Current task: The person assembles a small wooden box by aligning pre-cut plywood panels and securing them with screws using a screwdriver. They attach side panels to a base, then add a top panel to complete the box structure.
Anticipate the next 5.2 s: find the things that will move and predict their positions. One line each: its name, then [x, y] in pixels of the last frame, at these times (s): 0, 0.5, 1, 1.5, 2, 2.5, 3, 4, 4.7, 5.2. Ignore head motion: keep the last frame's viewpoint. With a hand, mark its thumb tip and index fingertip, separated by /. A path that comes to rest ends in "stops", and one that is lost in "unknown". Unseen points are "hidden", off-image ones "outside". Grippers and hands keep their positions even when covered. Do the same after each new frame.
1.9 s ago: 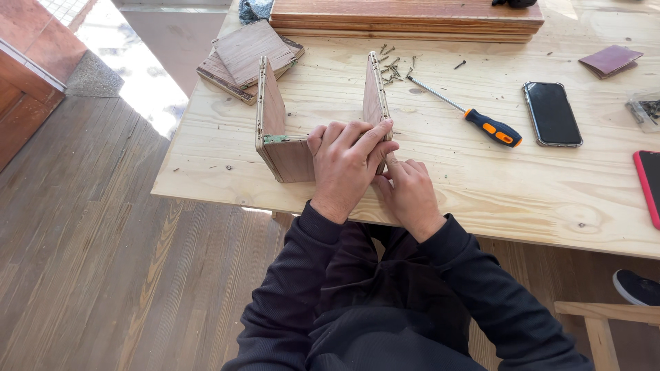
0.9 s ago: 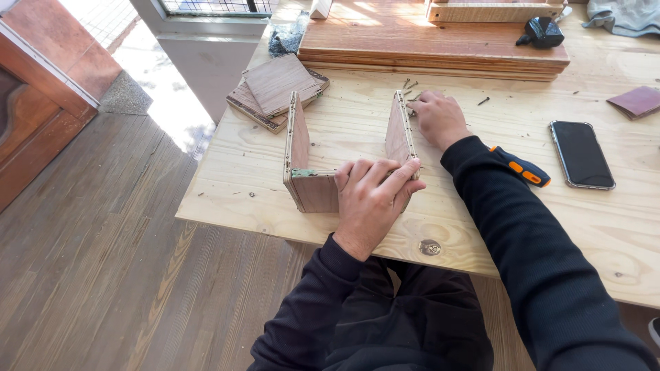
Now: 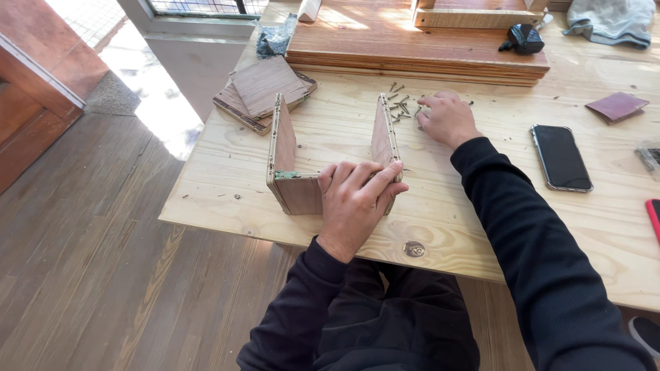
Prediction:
small metal screw: hidden [398, 119] [409, 114] [409, 177] stops
small metal screw: hidden hidden hidden hidden hidden hidden [399, 120] [419, 166] [411, 194] [406, 196]
right hand: [419, 112]/[420, 102] [403, 119]/[401, 110] [413, 118]/[409, 110] [414, 176]/[416, 167] [406, 180]/[407, 174] [432, 124]/[411, 161] [399, 119]/[402, 116] [414, 166]/[415, 160] [410, 196]/[410, 192] [403, 197]/[403, 195]

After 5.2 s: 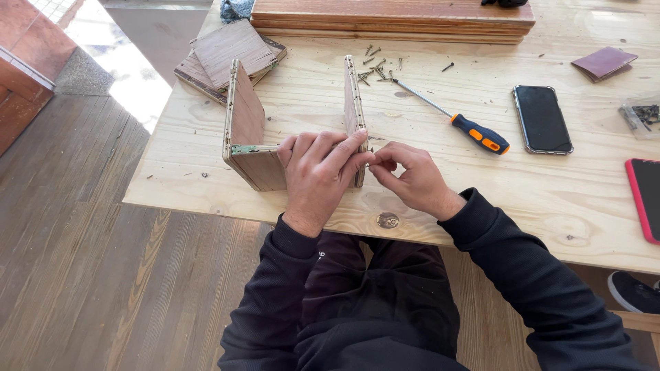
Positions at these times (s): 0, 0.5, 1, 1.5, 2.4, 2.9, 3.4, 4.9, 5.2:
small metal screw: hidden hidden hidden [366, 81] [370, 179] [368, 179] [368, 181] [364, 182] [361, 182]
right hand: [373, 168]/[373, 166] [367, 160]/[374, 169] [374, 88]/[376, 80] [369, 80]/[364, 74] [378, 184]/[377, 177] [368, 184]/[371, 180] [370, 187]/[370, 175] [370, 185]/[369, 181] [362, 188]/[366, 181]

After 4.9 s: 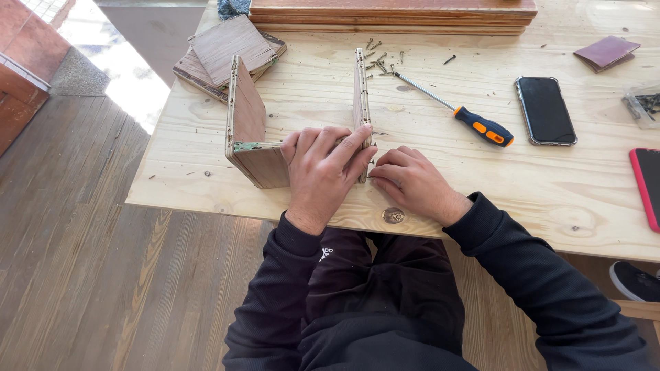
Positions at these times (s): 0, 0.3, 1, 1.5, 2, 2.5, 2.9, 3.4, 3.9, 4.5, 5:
screwdriver with black and orange handle: [462, 114] [462, 114] [462, 114] [462, 114] [468, 110] [474, 151] [471, 149] [469, 152] [477, 146] stops
right hand: [374, 180]/[373, 176] [367, 183]/[370, 176] [365, 180]/[371, 175] [406, 147]/[415, 137] [490, 128]/[494, 109] [508, 159]/[511, 140] [504, 158]/[508, 139] [503, 160]/[507, 141] [535, 154]/[555, 136] [563, 134]/[543, 126] [560, 131]/[552, 130]

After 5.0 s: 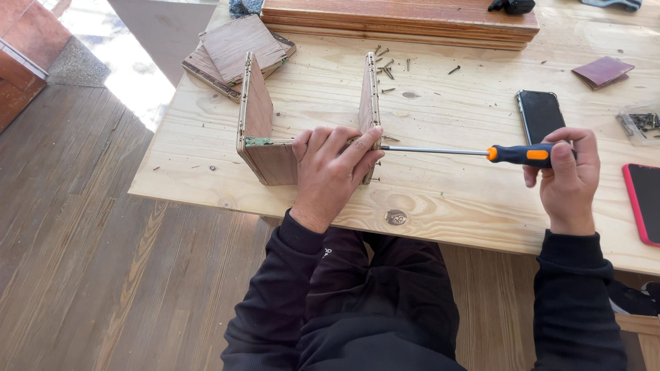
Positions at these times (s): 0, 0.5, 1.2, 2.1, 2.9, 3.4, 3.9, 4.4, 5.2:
screwdriver with black and orange handle: [483, 154] [481, 157] [485, 167] [478, 168] [475, 166] [473, 167] [476, 171] [473, 165] [471, 165]
right hand: [562, 142]/[553, 141] [548, 152]/[544, 146] [556, 152]/[535, 160] [548, 152]/[528, 162] [547, 152]/[525, 163] [557, 147]/[522, 163] [549, 179]/[540, 165] [547, 154]/[539, 155] [547, 157]/[531, 146]

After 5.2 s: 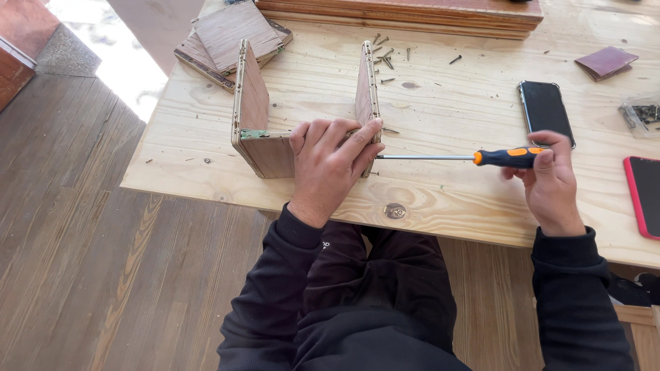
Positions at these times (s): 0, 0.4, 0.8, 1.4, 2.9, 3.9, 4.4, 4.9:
screwdriver with black and orange handle: [471, 158] [472, 159] [480, 160] [472, 166] [470, 167] [470, 178] [469, 176] [467, 171]
right hand: [550, 150]/[533, 139] [543, 147]/[528, 144] [532, 146]/[538, 148] [522, 148]/[528, 151] [521, 148]/[527, 153] [528, 180]/[523, 169] [526, 176]/[523, 165] [527, 162]/[524, 162]

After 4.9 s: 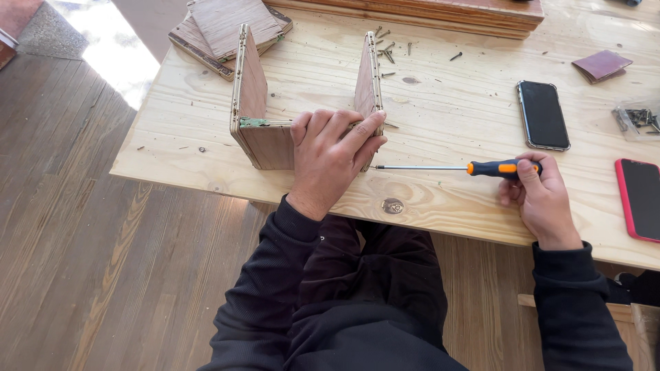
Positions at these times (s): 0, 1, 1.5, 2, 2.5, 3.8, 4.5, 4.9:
right hand: [524, 161]/[521, 160] [524, 156]/[513, 161] [521, 164]/[523, 155] [519, 166]/[519, 153] [525, 160]/[514, 157] [518, 168]/[513, 153] [522, 166]/[510, 154] [517, 173]/[519, 154]

